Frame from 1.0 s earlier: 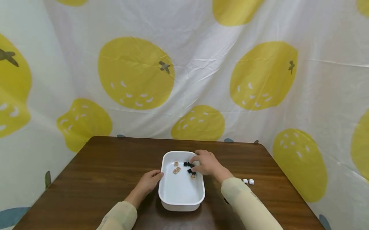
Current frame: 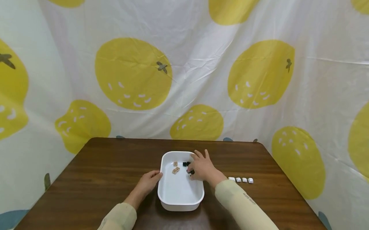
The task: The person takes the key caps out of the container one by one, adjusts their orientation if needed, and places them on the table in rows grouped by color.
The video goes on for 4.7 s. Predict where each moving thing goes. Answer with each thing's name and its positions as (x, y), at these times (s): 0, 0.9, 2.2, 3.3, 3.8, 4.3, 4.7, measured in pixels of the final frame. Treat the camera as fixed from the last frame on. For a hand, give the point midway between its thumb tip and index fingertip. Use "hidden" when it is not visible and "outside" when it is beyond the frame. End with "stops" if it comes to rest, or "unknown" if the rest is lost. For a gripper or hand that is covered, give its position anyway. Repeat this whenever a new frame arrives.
beige key cap: hidden hidden (223, 156) (222, 188) (223, 189) (223, 187) (222, 186)
right hand: (191, 172) (190, 173) (224, 154) (222, 181) (225, 178) (225, 185) (223, 181)

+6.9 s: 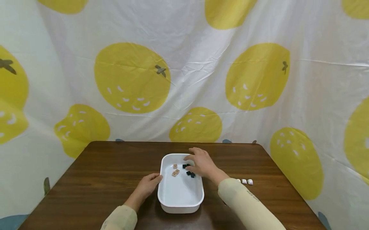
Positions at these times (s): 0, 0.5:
right hand: (188, 161) (175, 169)

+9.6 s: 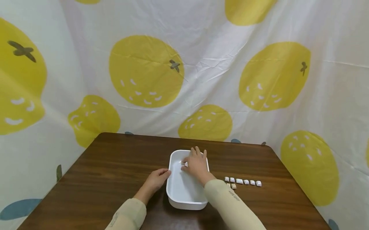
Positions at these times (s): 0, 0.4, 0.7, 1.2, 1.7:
beige key cap: hidden (185, 168) (185, 167) (207, 143) (226, 142)

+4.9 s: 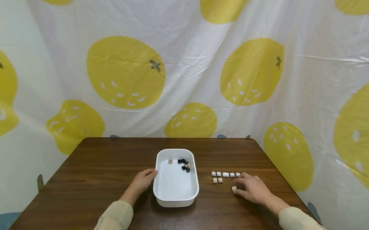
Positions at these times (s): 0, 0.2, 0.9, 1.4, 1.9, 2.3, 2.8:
beige key cap: (234, 188) (235, 189) (226, 181) stops
right hand: (232, 184) (234, 185) (226, 178) (226, 177) (229, 174) (230, 163) (206, 156)

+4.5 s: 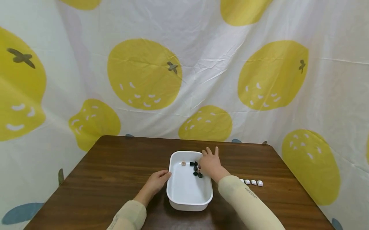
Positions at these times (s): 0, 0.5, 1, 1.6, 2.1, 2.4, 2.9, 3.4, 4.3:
beige key cap: (199, 168) hidden hidden (204, 146) (214, 154) (225, 183) (227, 198) stops
right hand: (201, 164) (200, 165) (199, 165) (205, 145) (214, 154) (225, 180) (226, 194) stops

